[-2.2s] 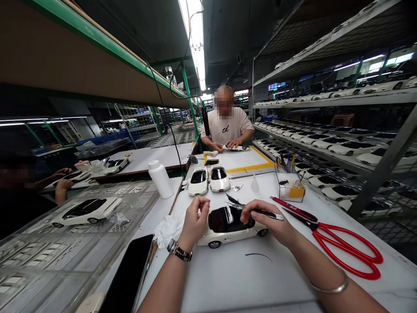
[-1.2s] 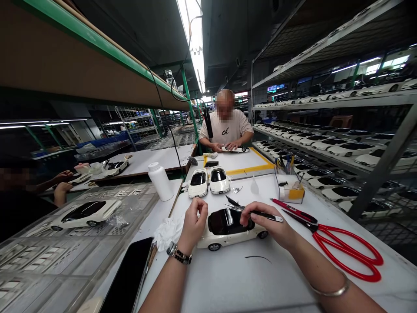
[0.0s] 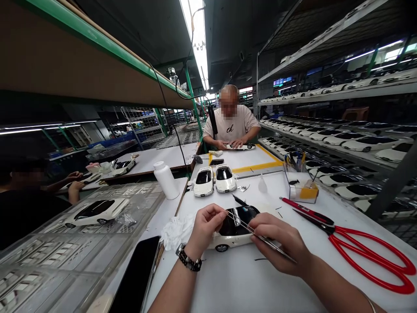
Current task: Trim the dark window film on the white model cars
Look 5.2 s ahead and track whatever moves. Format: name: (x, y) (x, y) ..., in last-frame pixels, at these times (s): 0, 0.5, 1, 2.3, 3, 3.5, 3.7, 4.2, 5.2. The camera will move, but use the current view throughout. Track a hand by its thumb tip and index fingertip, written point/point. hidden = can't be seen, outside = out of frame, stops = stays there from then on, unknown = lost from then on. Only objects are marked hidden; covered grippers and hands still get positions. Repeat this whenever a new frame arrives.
white model car with dark windows: (236, 229) (236, 229) (236, 229) (236, 229) (236, 229) (236, 229) (236, 231) (263, 258) (244, 224)
metal tweezers: (262, 237) (260, 239) (260, 239) (260, 239) (280, 229) (268, 225) (270, 208) (293, 262) (288, 208)
left hand: (226, 212)/(224, 218) (226, 213)/(225, 218) (226, 213)/(226, 216) (225, 211)/(226, 214) (226, 212)/(227, 215) (218, 207)/(215, 208) (221, 219)/(214, 208) (259, 293)/(243, 263) (238, 224)/(227, 201)
right hand: (258, 240)/(256, 239) (256, 240)/(253, 242) (258, 242)/(254, 244) (257, 239)/(256, 244) (267, 231)/(256, 221) (255, 226)/(252, 226) (258, 217)/(256, 217) (259, 263)/(278, 260) (275, 216)/(268, 204)

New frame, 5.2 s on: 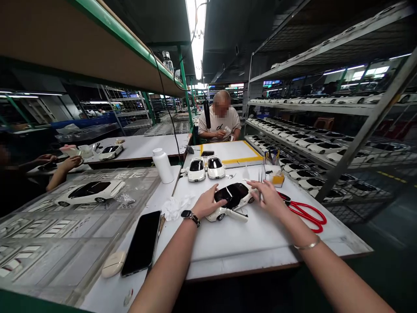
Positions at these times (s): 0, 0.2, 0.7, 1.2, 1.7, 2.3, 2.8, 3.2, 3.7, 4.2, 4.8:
metal tweezers: (262, 187) (277, 201) (259, 201) (257, 206) (262, 213) (262, 211) (239, 167) (234, 171) (234, 175) (236, 173) (236, 172)
left hand: (226, 199)/(218, 183) (231, 211)/(219, 183) (226, 193)/(216, 180) (226, 193)/(218, 181) (234, 202)/(237, 196) (237, 201)/(239, 202) (235, 201)/(237, 203) stops
right hand: (253, 193)/(249, 185) (274, 191)/(265, 199) (248, 195)/(253, 200) (245, 199)/(252, 203) (250, 208)/(258, 210) (248, 206)/(256, 209) (231, 169)/(236, 168) (230, 174)/(232, 172) (231, 179)/(232, 177) (231, 175)/(234, 175) (231, 175)/(235, 175)

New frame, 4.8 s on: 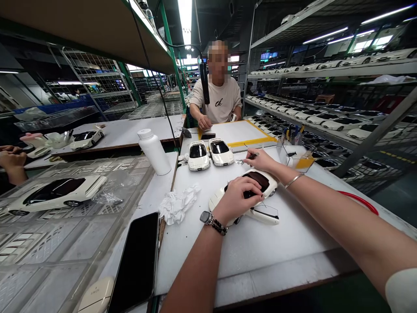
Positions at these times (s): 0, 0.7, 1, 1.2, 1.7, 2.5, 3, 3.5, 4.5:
metal tweezers: (251, 156) (252, 157) (258, 152) (277, 155) (304, 195) (298, 197) (300, 192) (303, 192) (300, 187)
left hand: (264, 197)/(264, 199) (265, 197)/(263, 200) (264, 196)/(263, 198) (260, 187)/(262, 188) (260, 182)/(259, 184) (258, 180)/(257, 184) (258, 181)/(256, 183) (258, 181)/(257, 183) (261, 187)/(262, 185)
right hand: (244, 161)/(249, 160) (245, 160)/(249, 159) (250, 153)/(256, 154) (264, 152)/(273, 156) (292, 185)/(301, 191) (286, 188)/(298, 194) (287, 187)/(294, 185) (288, 188)/(294, 188) (289, 183)/(296, 183)

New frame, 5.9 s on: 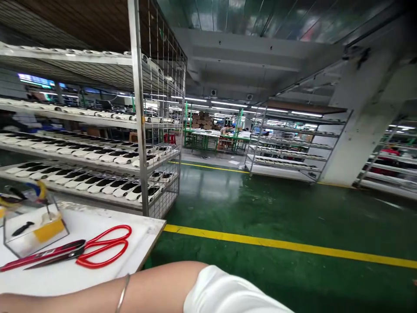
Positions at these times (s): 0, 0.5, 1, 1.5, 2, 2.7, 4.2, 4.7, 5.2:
red-handled scissors: (91, 249) (91, 249) (91, 249) (91, 249) (98, 259) hidden outside outside outside

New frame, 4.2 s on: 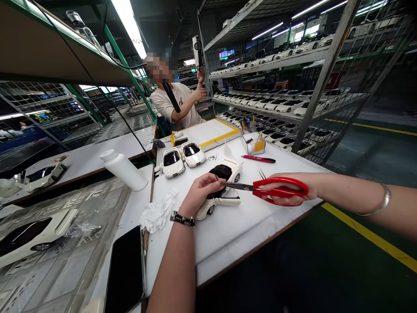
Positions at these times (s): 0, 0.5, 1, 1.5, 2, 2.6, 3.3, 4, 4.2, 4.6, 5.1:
red-handled scissors: (267, 189) (267, 189) (279, 186) (273, 189) (272, 188) (272, 189) (272, 190) (278, 168) (287, 165) (281, 167) (270, 172)
left hand: (221, 182)/(218, 183) (217, 175)/(217, 181) (198, 171)/(214, 200) (200, 171)/(216, 198) (200, 170)/(216, 198) (200, 171)/(214, 198) (202, 171)/(214, 199) (213, 175)/(214, 199) (209, 176)/(213, 201) stops
right hand: (258, 188)/(274, 199) (259, 190)/(265, 197) (266, 188)/(268, 191) (265, 190)/(269, 199) (261, 191)/(270, 200) (264, 193)/(272, 201) (265, 192)/(272, 201) (273, 174)/(282, 170) (284, 172)/(290, 167) unknown

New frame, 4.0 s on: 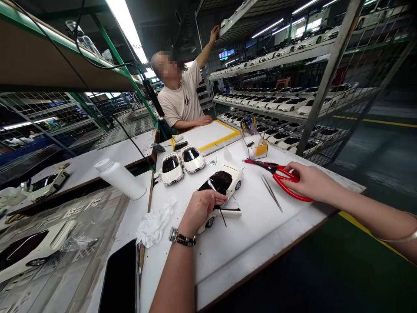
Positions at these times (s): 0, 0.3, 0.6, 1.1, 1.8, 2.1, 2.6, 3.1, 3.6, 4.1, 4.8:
red-handled scissors: (283, 177) (292, 173) (286, 178) (275, 188) (273, 190) stops
right hand: (278, 182)/(287, 177) (290, 179)/(296, 173) unknown

